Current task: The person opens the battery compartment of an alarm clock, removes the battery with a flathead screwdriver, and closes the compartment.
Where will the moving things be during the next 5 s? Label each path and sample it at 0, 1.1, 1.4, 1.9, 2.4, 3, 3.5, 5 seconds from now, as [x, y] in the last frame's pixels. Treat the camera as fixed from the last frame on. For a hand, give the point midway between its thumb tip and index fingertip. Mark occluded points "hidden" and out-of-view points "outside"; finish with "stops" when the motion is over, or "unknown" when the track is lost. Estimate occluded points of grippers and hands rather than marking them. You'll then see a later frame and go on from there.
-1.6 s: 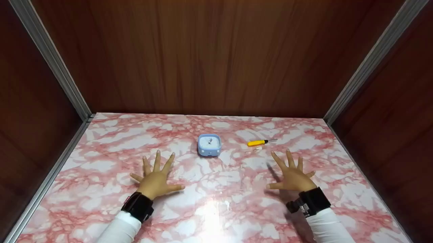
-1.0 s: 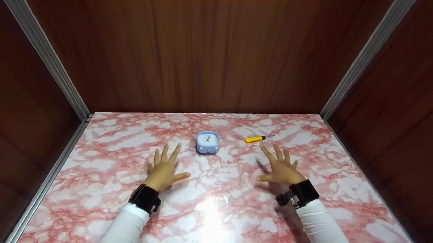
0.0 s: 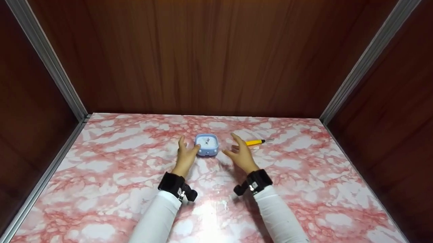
light blue alarm clock: [206, 144] [208, 144] [206, 143] [208, 143] [211, 140] [214, 140] [215, 140] [211, 150]
left hand: [193, 138] [202, 141] [201, 141] [205, 141] [208, 136] [212, 136] [209, 136] [204, 144]
right hand: [231, 139] [220, 141] [219, 142] [217, 140] [214, 141] [215, 144] [218, 140] [223, 139]

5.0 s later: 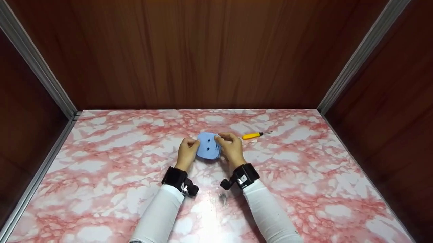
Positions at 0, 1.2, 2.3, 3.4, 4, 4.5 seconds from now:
light blue battery cover: [216, 147] [212, 139] [207, 140] stops
right hand: [220, 134] [221, 138] [218, 136] [208, 139] [209, 137] [210, 135]

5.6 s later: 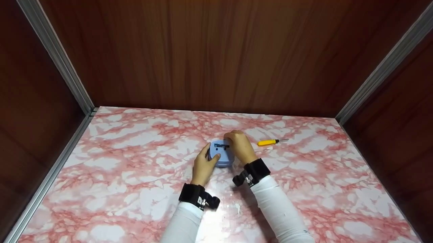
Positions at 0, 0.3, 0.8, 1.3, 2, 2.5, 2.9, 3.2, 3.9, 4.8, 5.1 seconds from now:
light blue battery cover: [225, 142] [230, 141] [250, 143] [270, 147] [286, 149] [291, 149] [292, 149] [293, 150] [292, 150] hidden hidden
right hand: [230, 136] [238, 136] [257, 140] [273, 144] [294, 146] [298, 148] [301, 147] [300, 147] [299, 146] [292, 139] [280, 136]

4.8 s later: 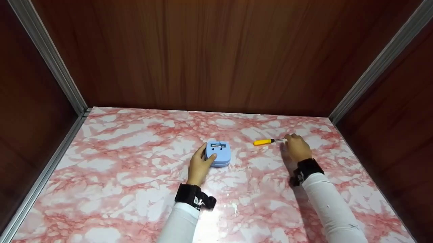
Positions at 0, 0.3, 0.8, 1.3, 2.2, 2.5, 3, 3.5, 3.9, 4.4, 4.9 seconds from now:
yellow-handled screwdriver: [267, 141] [267, 141] [260, 142] [259, 143] [259, 127] [260, 133] [251, 133] [240, 134] [237, 135] [231, 136] [229, 135]
right hand: [287, 138] [276, 136] [260, 139] [259, 142] [259, 125] [266, 119] [271, 117] [257, 120] [253, 122] [242, 123] [238, 118]

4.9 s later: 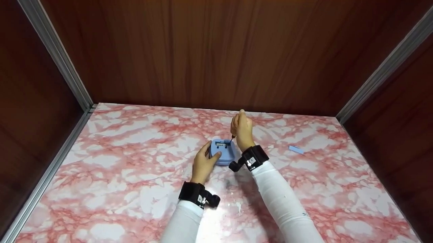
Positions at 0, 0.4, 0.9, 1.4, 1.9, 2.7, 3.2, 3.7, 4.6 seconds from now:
yellow-handled screwdriver: [234, 134] [236, 134] [238, 134] [241, 134] stops
right hand: [243, 117] [247, 116] [252, 118] [255, 118] [260, 122] [265, 125] [265, 126] [265, 126] [261, 122]

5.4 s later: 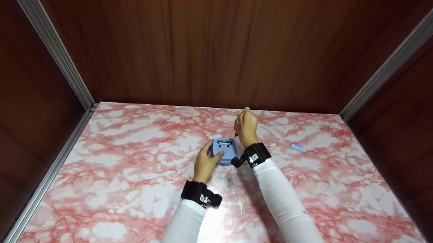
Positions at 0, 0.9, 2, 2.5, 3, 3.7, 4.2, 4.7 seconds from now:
yellow-handled screwdriver: [237, 133] [246, 132] [240, 133] [241, 136] [246, 133] [255, 129] [258, 132] [262, 135]
right hand: [248, 114] [262, 117] [253, 118] [258, 123] [262, 119] [262, 122] [260, 126] [261, 133]

